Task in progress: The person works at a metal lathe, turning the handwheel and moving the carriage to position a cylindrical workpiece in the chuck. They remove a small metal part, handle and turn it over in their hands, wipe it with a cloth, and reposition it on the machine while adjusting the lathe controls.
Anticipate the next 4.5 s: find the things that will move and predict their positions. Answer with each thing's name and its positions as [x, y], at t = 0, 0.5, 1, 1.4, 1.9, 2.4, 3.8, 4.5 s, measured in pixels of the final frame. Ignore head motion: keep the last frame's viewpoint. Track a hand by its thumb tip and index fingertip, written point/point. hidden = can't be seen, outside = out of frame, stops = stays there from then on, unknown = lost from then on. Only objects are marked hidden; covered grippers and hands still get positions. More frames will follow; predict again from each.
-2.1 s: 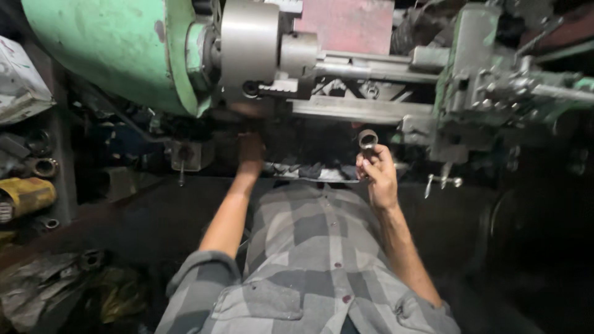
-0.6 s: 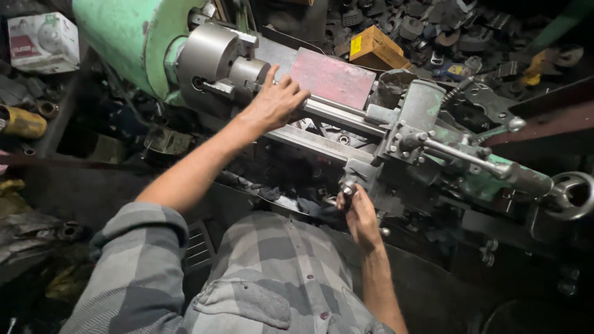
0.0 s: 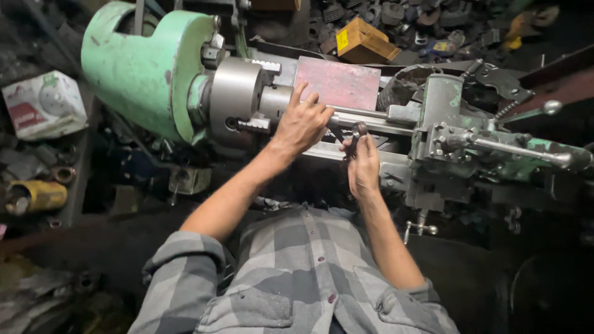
small steel connecting rod: [357, 137] [339, 129] [338, 129] [339, 127] [340, 128] [339, 124] [338, 132] [338, 131]
left hand: [323, 124]/[325, 114] [325, 124]/[327, 111] [323, 122]/[327, 111] [323, 123]/[326, 114] [323, 124]/[328, 110] [325, 121]/[331, 108] [235, 97]/[221, 89] [203, 179]/[172, 165]
right hand: [364, 137]/[356, 130] [339, 133]/[346, 120] [347, 128]/[343, 125] [347, 127]/[341, 128] [346, 128]/[342, 119] [345, 119]/[333, 115] [340, 134]/[330, 148] [338, 140]/[325, 150]

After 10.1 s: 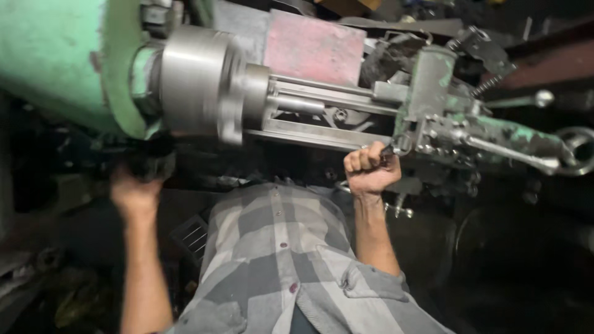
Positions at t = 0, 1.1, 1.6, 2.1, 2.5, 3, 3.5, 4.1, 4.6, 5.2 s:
small steel connecting rod: [385, 154] [295, 230] [238, 249] [244, 217] [283, 208] [305, 215] [311, 215] [282, 196] [291, 208] [290, 203]
dark grey cloth rag: hidden hidden [316, 200] [308, 200] [338, 205] [314, 242] [343, 218] [339, 216] [331, 228] [340, 233]
left hand: [164, 164]/[125, 149] [282, 238]/[286, 212] [250, 246]/[252, 240] [254, 223]/[255, 211] [277, 220]/[291, 209] [299, 217]/[301, 206] [304, 221]/[306, 224] [313, 202]/[303, 203] [322, 214]/[303, 218] [320, 215]/[304, 216]
right hand: [395, 153]/[375, 164] [314, 227]/[319, 236] [277, 217]/[282, 214] [325, 186]/[319, 184] [336, 213]/[338, 199] [318, 223]/[313, 225] [350, 226]/[348, 220] [368, 235]/[367, 234] [386, 267]/[386, 272] [369, 241]/[368, 221]

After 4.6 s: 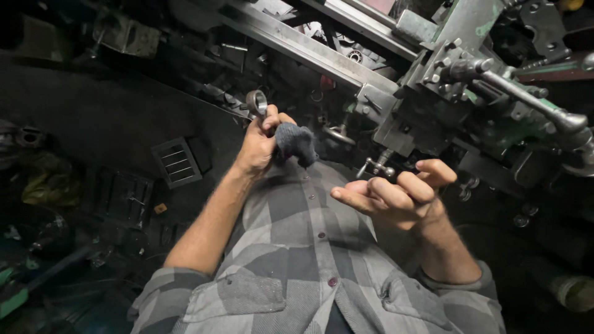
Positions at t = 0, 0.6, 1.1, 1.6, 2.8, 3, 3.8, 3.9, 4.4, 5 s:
small steel connecting rod: [260, 110] [261, 105] [257, 99] [251, 92] [254, 109] [251, 109] [241, 110] [240, 120] [128, 116] [132, 118]
dark grey cloth rag: [296, 144] [304, 143] [288, 142] [308, 117] [296, 116] [291, 135] [287, 96] [283, 102] [294, 126] [294, 126]
left hand: [293, 129]/[270, 127] [290, 130]/[271, 124] [274, 112]/[267, 104] [246, 110]/[260, 119] [246, 106]/[249, 98] [261, 114]/[262, 105] [236, 116]/[233, 114] [226, 124]/[226, 123] [118, 121]/[144, 97] [125, 121]/[126, 91]
right hand: [338, 188]/[332, 185] [328, 158]/[333, 128] [300, 145]/[302, 136] [293, 126]/[283, 101] [292, 133]/[291, 122] [272, 121]/[268, 116] [270, 103]/[278, 110] [269, 98]/[275, 102] [247, 90]/[261, 84] [197, 45]/[199, 37]

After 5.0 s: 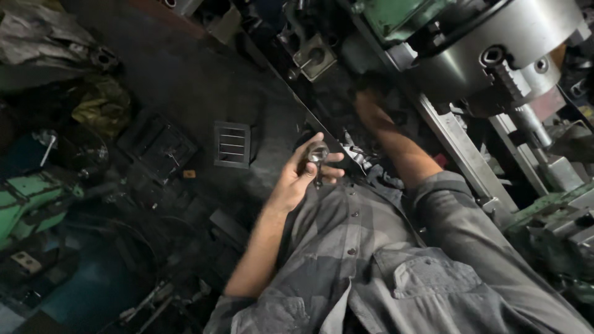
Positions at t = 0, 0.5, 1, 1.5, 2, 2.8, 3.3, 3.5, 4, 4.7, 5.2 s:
small steel connecting rod: [317, 161] [338, 146] [372, 135] [309, 148] [305, 155] [367, 144] [417, 168] [424, 174] [431, 173] [441, 174] [456, 207]
small bearing ring: hidden [373, 124] [382, 132] [308, 133] [308, 140] [372, 136] [424, 162] [432, 169] [437, 171] hidden hidden
short steel cylindrical pin: hidden hidden hidden hidden hidden [434, 220] [458, 195] [462, 198] [462, 185] [469, 187] [475, 219]
left hand: [314, 164]/[321, 135] [344, 151]/[349, 120] [370, 143]/[375, 114] [312, 134]/[315, 126] [309, 145]/[310, 135] [375, 149]/[378, 129] [424, 177]/[430, 154] [431, 182]/[437, 159] [433, 184]/[441, 159] [438, 185]/[457, 160] [455, 216]/[465, 201]
right hand: [352, 87]/[354, 79] [371, 129]/[375, 117] [380, 145]/[392, 126] [363, 115]/[369, 94] [358, 92]/[363, 86] [422, 223]/[422, 206] [450, 202]/[453, 182] [455, 202]/[460, 182] [457, 192]/[474, 183] [462, 193]/[480, 182] [533, 209]/[470, 195]

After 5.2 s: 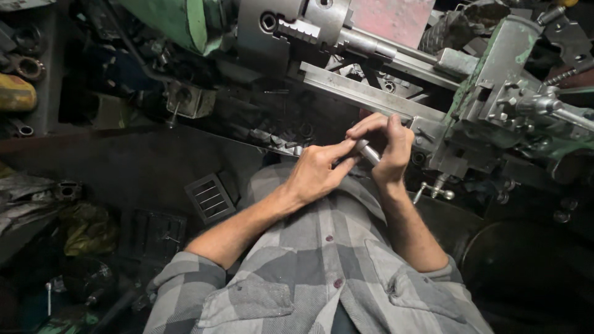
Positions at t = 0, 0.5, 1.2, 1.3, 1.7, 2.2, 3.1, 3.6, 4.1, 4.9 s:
small steel connecting rod: [353, 151] [340, 175] [348, 185] [348, 186] [358, 161] [360, 179] [389, 178] [413, 179] [429, 221] [377, 200]
short steel cylindrical pin: [369, 153] [360, 179] [356, 184] [357, 186] [368, 158] [369, 169] [400, 164] [427, 166] [438, 222] [383, 198]
left hand: [357, 159]/[357, 142] [344, 180]/[354, 168] [350, 198]/[363, 186] [352, 200]/[363, 185] [352, 167]/[355, 154] [359, 189]/[365, 175] [377, 179]/[387, 167] [403, 181]/[407, 167] [420, 207]/[433, 206] [388, 197]/[388, 195]
right hand: [400, 117]/[357, 134] [371, 164]/[350, 170] [376, 183]/[365, 186] [376, 182]/[366, 185] [385, 148]/[375, 150] [386, 178]/[382, 178] [419, 166]/[409, 163] [418, 185]/[425, 150] [436, 235]/[432, 204] [405, 193]/[380, 177]

